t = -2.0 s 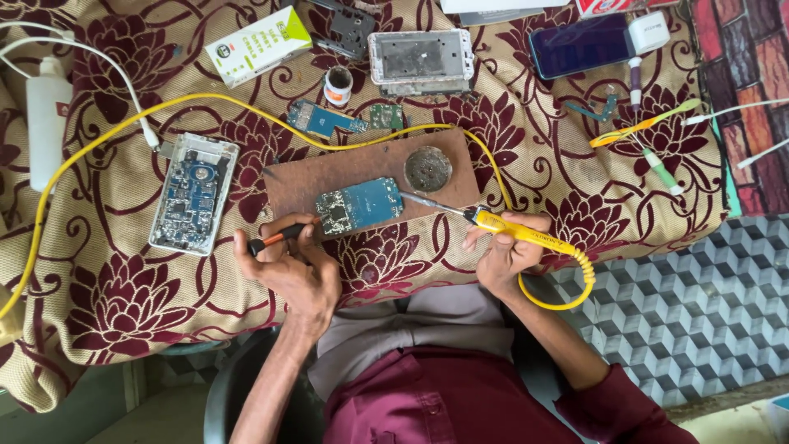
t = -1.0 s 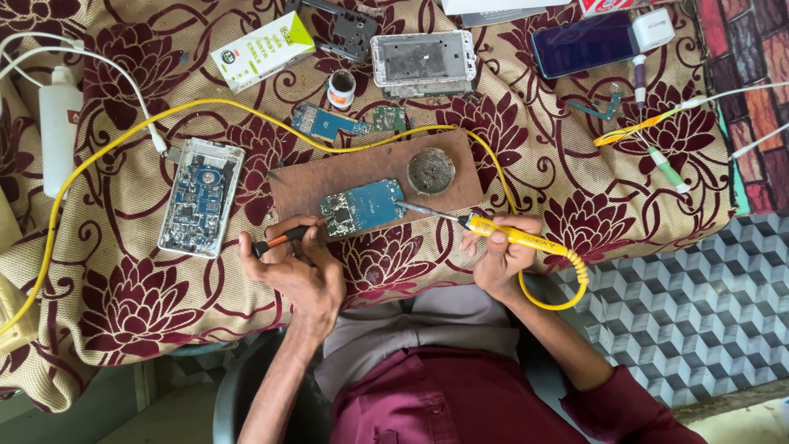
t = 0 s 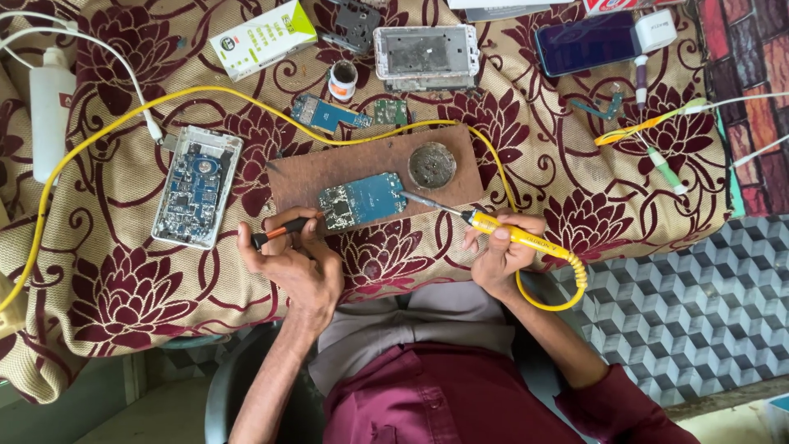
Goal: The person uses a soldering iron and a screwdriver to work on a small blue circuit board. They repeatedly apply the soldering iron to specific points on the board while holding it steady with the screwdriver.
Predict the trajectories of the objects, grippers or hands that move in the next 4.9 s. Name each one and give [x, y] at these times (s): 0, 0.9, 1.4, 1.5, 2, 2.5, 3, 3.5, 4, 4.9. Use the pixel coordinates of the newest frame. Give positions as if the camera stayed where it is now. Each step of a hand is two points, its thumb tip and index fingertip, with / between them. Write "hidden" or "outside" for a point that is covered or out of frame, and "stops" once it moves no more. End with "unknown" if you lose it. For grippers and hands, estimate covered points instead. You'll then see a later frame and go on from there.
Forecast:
yellow soldering iron: [487, 223] [480, 221] [487, 222] [498, 216] [576, 174] [542, 172] [538, 173] [535, 194] [546, 179] [527, 200]
left hand: [303, 228]/[246, 223] [304, 230]/[247, 222] [301, 226]/[248, 225] [304, 225]/[250, 225] [307, 230]/[241, 236] [311, 224]/[284, 212] [308, 224]/[247, 232] [307, 221]/[249, 217] [306, 224]/[245, 229] [316, 218]/[292, 210]
right hand: [499, 235]/[502, 221] [490, 232]/[495, 218] [497, 233]/[502, 217] [512, 227]/[516, 210] [614, 168]/[582, 168] [563, 172]/[555, 171] [539, 181]/[550, 169] [551, 176]/[557, 192] [549, 187]/[552, 175] [524, 190]/[537, 192]

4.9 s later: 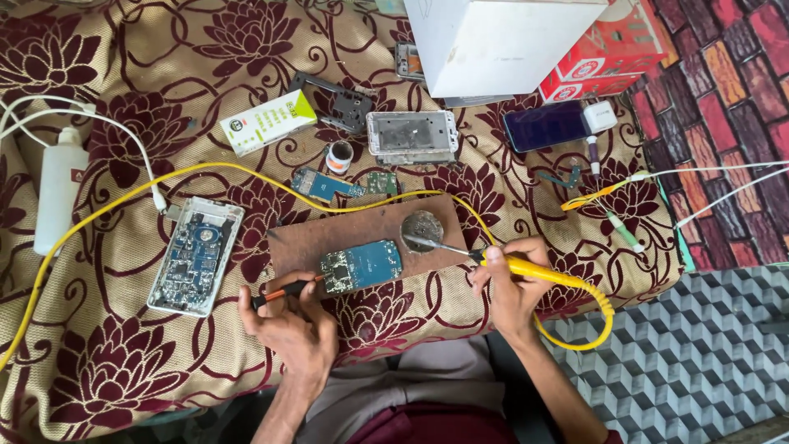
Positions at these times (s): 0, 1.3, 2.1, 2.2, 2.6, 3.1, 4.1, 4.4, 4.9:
yellow soldering iron: [496, 260] [480, 257] [483, 252] [489, 253] [512, 235] [478, 243] [470, 272] stops
left hand: [306, 286]/[284, 281] [296, 286]/[268, 276] [304, 292]/[290, 283] [301, 283]/[300, 280] [302, 284]/[250, 269] [304, 279]/[302, 280] [298, 288]/[260, 296] [292, 284]/[252, 291] [294, 288]/[253, 291]
right hand: [492, 252]/[504, 253] [476, 259]/[479, 246] [472, 256]/[478, 243] [477, 254]/[481, 241] [534, 233]/[508, 235] [491, 241]/[474, 237] [479, 275]/[474, 264] [486, 275]/[477, 266] [486, 268]/[476, 261]

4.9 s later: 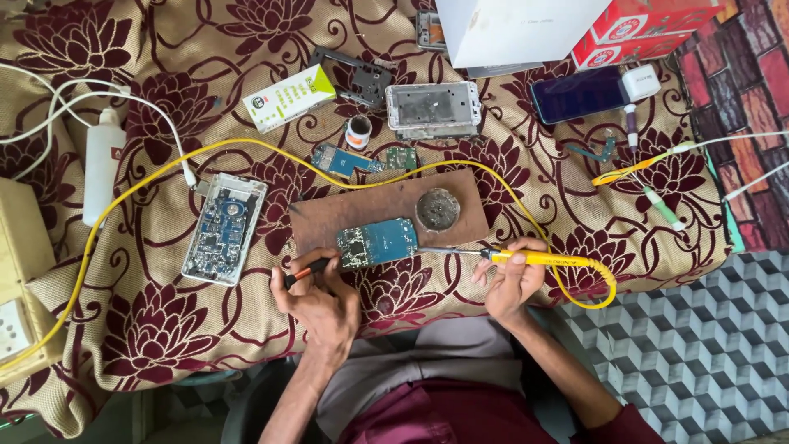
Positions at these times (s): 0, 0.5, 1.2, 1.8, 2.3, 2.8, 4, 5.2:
yellow soldering iron: [504, 257] [499, 253] [495, 256] [488, 250] [479, 243] [479, 227] [487, 259] [485, 229]
left hand: [324, 270]/[284, 270] [324, 265]/[285, 267] [324, 265]/[282, 268] [326, 269]/[278, 271] [330, 274]/[294, 270] [334, 272]/[306, 267] [328, 273]/[320, 265] [327, 264]/[284, 273]
right hand: [520, 256]/[509, 248] [511, 260]/[502, 248] [506, 259]/[498, 249] [493, 246]/[491, 245] [470, 229]/[479, 244] [470, 224]/[472, 230] [485, 250]/[488, 257] [484, 218]/[483, 236]

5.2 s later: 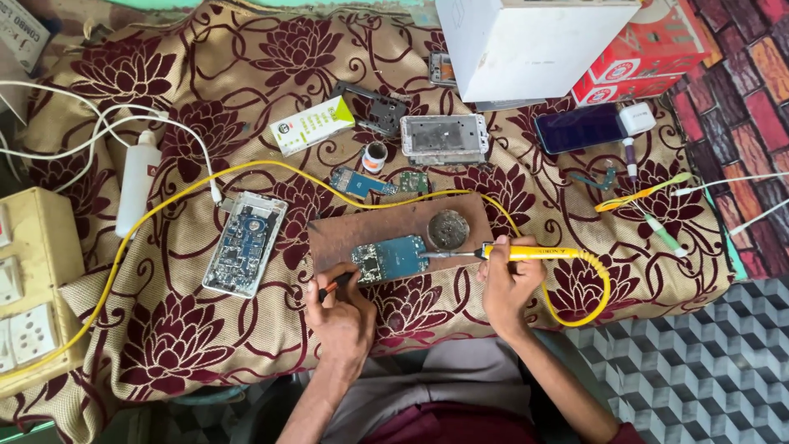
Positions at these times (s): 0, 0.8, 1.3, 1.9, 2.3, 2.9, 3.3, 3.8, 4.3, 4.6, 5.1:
yellow soldering iron: [498, 252] [510, 276] [507, 283] [501, 285] [500, 287] [503, 284] [501, 283] [498, 283] [499, 289] [496, 291] [484, 304]
left hand: [348, 280]/[314, 283] [348, 283]/[326, 268] [344, 278]/[309, 270] [342, 276]/[309, 277] [343, 276]/[301, 274] [340, 275]/[305, 272] [340, 275]/[307, 275] stops
right hand: [497, 241]/[496, 257] [518, 280]/[515, 269] [519, 280]/[512, 276] [507, 289]/[514, 277] [503, 291]/[512, 284] [511, 291]/[516, 280] [507, 291]/[512, 280] [505, 293]/[510, 283] [505, 295]/[510, 286] [502, 296]/[508, 289] [485, 313]/[498, 305]

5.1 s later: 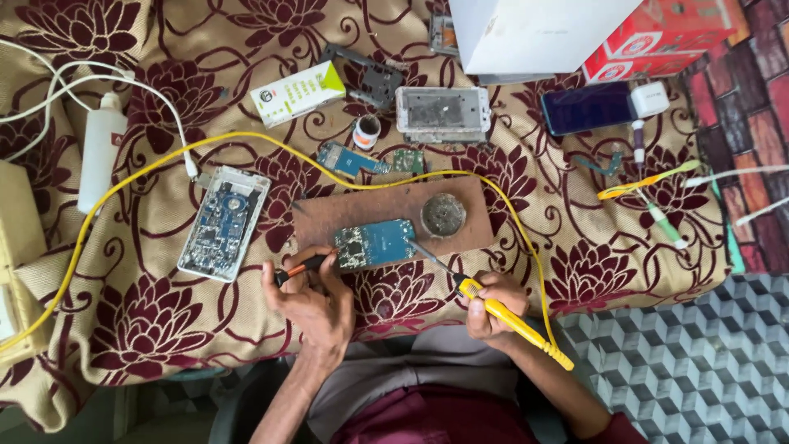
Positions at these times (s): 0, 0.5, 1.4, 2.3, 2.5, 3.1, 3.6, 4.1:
yellow soldering iron: [472, 290] [448, 303] [503, 261] [469, 301] [457, 310] [451, 325] [458, 330] [471, 307]
right hand: [473, 300]/[487, 292] [446, 304]/[455, 307] [522, 260]/[513, 258] [469, 309]/[482, 308] [457, 320]/[469, 322] [440, 332]/[454, 336] [446, 339]/[463, 340] [463, 310]/[480, 313]

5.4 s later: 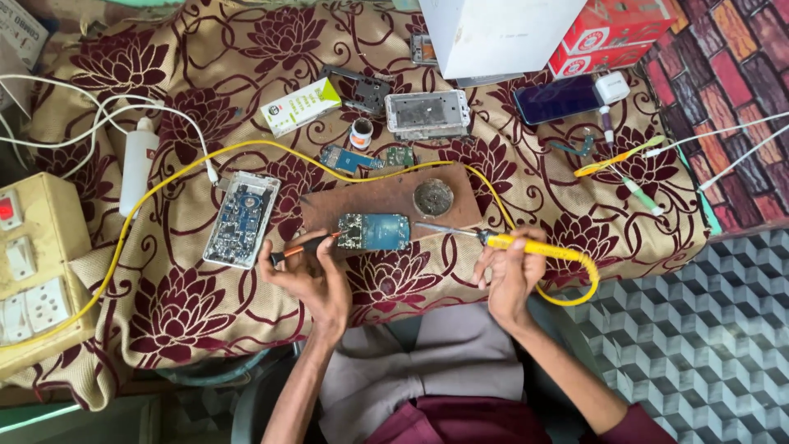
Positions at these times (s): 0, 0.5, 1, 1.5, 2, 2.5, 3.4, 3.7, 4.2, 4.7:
yellow soldering iron: [502, 242] [513, 242] [512, 243] [477, 230] [481, 236] [479, 243] [483, 244] [463, 251] [447, 257] [440, 257]
black and orange screwdriver: [298, 248] [356, 233] [348, 204] [307, 230] [297, 221] stops
blue rectangular circuit board: [374, 232] [377, 233] [381, 213] [370, 212] stops
left hand: [321, 241]/[271, 241] [382, 237]/[345, 214] [363, 204]/[333, 186] [320, 233]/[286, 218] [312, 218]/[291, 204] [310, 223]/[278, 204] [312, 231]/[265, 204] [307, 227]/[257, 205] [313, 234]/[263, 204] [315, 232]/[262, 200]
right hand: [521, 240]/[512, 236] [532, 241]/[522, 236] [534, 244]/[524, 237] [493, 233]/[487, 229] [492, 237]/[485, 228] [489, 242]/[481, 235] [498, 241]/[498, 235] [474, 253]/[472, 247] [457, 266]/[459, 254] [445, 263]/[447, 250]

